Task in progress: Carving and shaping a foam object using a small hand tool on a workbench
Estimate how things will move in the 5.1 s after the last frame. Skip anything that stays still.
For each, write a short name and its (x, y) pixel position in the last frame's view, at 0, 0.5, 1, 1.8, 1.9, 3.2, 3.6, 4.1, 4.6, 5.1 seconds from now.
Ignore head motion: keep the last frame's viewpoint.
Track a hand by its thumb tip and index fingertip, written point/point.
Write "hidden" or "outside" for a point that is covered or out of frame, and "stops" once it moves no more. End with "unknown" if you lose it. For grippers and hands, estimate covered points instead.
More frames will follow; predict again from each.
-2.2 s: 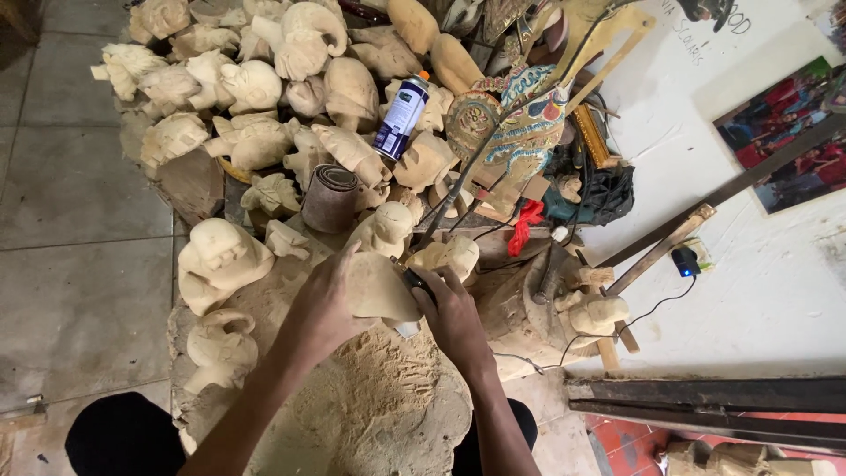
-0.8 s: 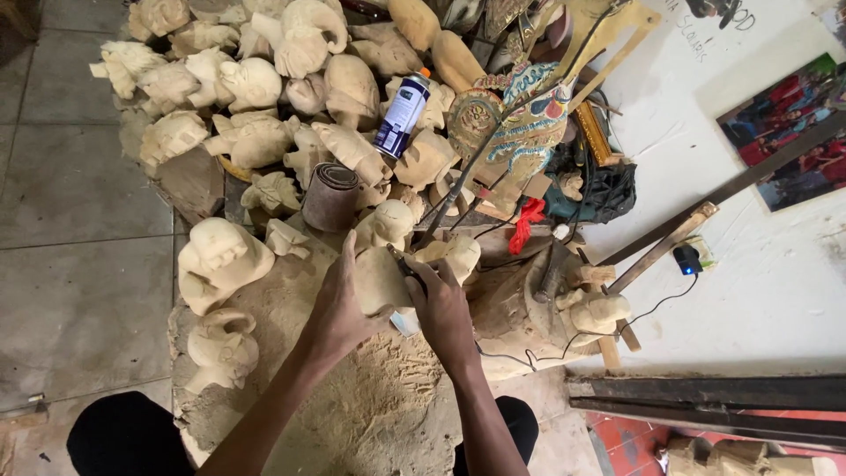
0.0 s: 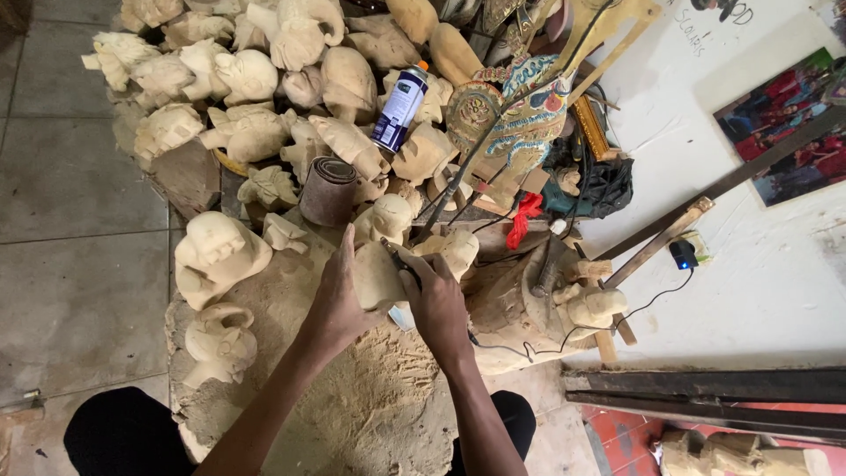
corded black rotary carving tool: (406, 267) (399, 277) (396, 278) (424, 273) (422, 273) (390, 276) (394, 272) (393, 275) (397, 275) (401, 274)
left hand: (393, 305)/(353, 220) (389, 311)/(352, 223) (387, 309)/(349, 226) (386, 308)/(350, 223) (386, 307)/(349, 224) (376, 305)/(340, 213) (382, 304)/(342, 213) (385, 301)/(344, 209) stops
right hand: (400, 273)/(401, 259) (390, 279)/(388, 266) (387, 283)/(388, 272) (414, 272)/(414, 261) (413, 275)/(412, 262) (386, 283)/(387, 274) (389, 275)/(394, 272) (383, 279)/(387, 277) (390, 276)/(391, 271) (392, 273)/(394, 268)

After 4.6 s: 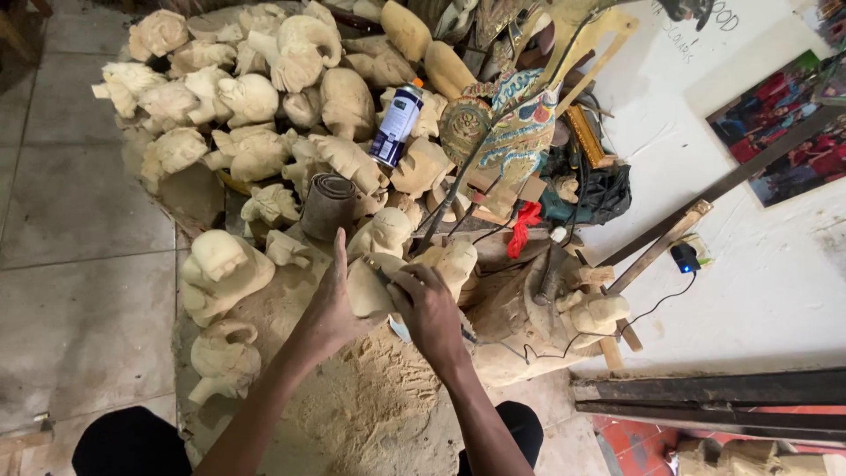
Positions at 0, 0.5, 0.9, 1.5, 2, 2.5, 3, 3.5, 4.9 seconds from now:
corded black rotary carving tool: (395, 287) (399, 285) (399, 284) (390, 291) (388, 295) (387, 312) (384, 299) (392, 286) (425, 290)
right hand: (389, 288)/(390, 283) (390, 285)/(392, 280) (393, 287)/(394, 281) (387, 293)/(386, 288) (383, 296)/(383, 293) (379, 310)/(374, 299) (381, 304)/(380, 294) (387, 290)/(388, 285) (420, 295)/(420, 285)

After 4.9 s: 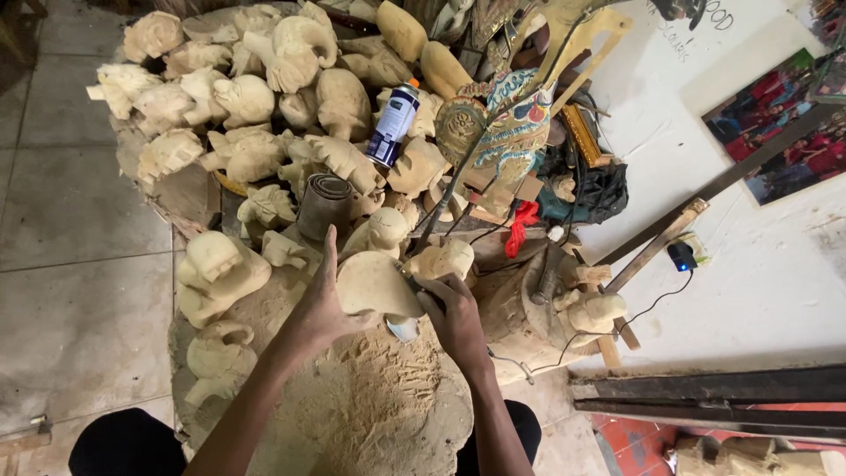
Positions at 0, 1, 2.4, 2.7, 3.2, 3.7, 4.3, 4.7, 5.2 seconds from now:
corded black rotary carving tool: (420, 290) (423, 287) (416, 287) (389, 293) (381, 296) (384, 295) (385, 293) (373, 308) (366, 315)
left hand: (368, 321)/(328, 220) (361, 317)/(327, 216) (361, 319)/(327, 217) (369, 317)/(328, 216) (379, 318)/(328, 222) (374, 315)/(327, 218) (363, 328)/(329, 225) (368, 326)/(344, 248) (361, 331)/(343, 257)
right hand: (415, 294)/(416, 285) (416, 290)/(416, 279) (411, 291)/(411, 281) (381, 300)/(382, 290) (373, 302)/(373, 297) (379, 301)/(382, 297) (380, 298)/(381, 290) (368, 316)/(365, 307) (364, 323)/(361, 313)

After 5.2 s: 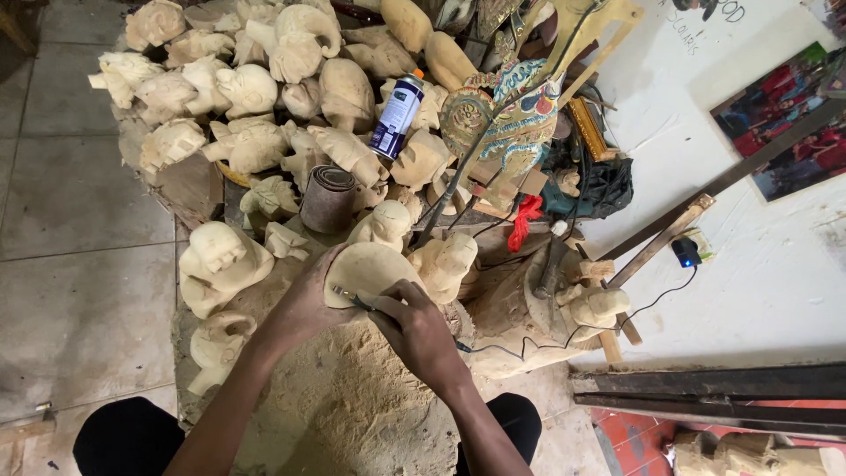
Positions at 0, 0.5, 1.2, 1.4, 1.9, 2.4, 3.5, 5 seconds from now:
corded black rotary carving tool: (370, 308) (389, 273) (382, 283) (377, 294) (371, 302) (372, 301) (398, 288) (422, 276)
left hand: (365, 324)/(348, 250) (368, 320)/(352, 244) (378, 316)/(364, 245) (370, 319)/(360, 251) stops
right hand: (368, 316)/(365, 306) (384, 279)/(388, 274) (377, 288)/(381, 281) (373, 303)/(373, 293) (368, 312)/(366, 305) (371, 309)/(368, 301) (392, 295)/(393, 290) (410, 274)/(411, 261)

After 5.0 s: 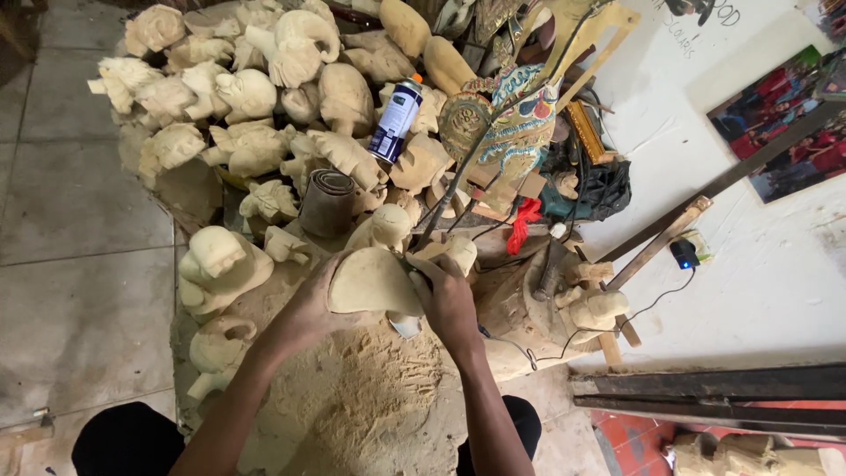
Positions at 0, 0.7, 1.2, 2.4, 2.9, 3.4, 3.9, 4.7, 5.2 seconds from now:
pale carved bust with oval base: (371, 283) (353, 277) (352, 272) (353, 262) (356, 264) (359, 263) (359, 264) (360, 266) (367, 268)
corded black rotary carving tool: (422, 278) (430, 291) (422, 277) (418, 277) (401, 273) (398, 276) (396, 278) (406, 277) (404, 277)
left hand: (369, 322)/(355, 252) (342, 308)/(330, 244) (334, 306)/(328, 229) (357, 295)/(329, 231) (369, 295)/(328, 233) (370, 293)/(328, 233) (375, 298)/(330, 234) (371, 301)/(333, 235) (370, 304)/(342, 241)
right hand: (410, 276)/(411, 263) (424, 296)/(419, 283) (419, 279)/(412, 263) (406, 279)/(405, 263) (396, 280)/(397, 270) (392, 281)/(394, 273) (387, 282)/(388, 273) (398, 283)/(398, 274) (397, 279)/(396, 268)

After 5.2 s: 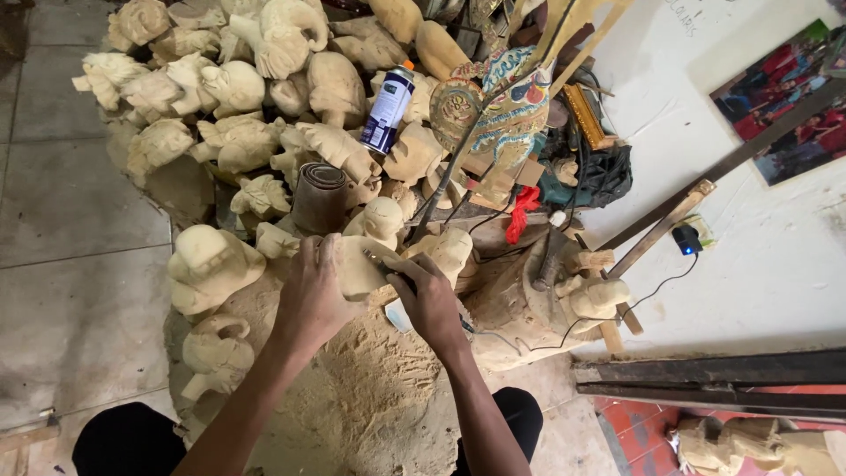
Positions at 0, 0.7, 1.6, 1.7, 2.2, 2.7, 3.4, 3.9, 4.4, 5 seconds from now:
corded black rotary carving tool: (395, 274) (387, 280) (384, 288) (392, 282) (409, 261) (401, 272) (394, 270) (392, 269) (379, 265) (390, 264)
right hand: (388, 276)/(386, 264) (377, 285)/(377, 275) (376, 294)/(374, 287) (382, 287)/(383, 277) (409, 268)/(403, 258) (397, 287)/(394, 264) (393, 285)/(390, 267) (393, 284)/(388, 262) (380, 278)/(376, 263) (391, 277)/(387, 259)

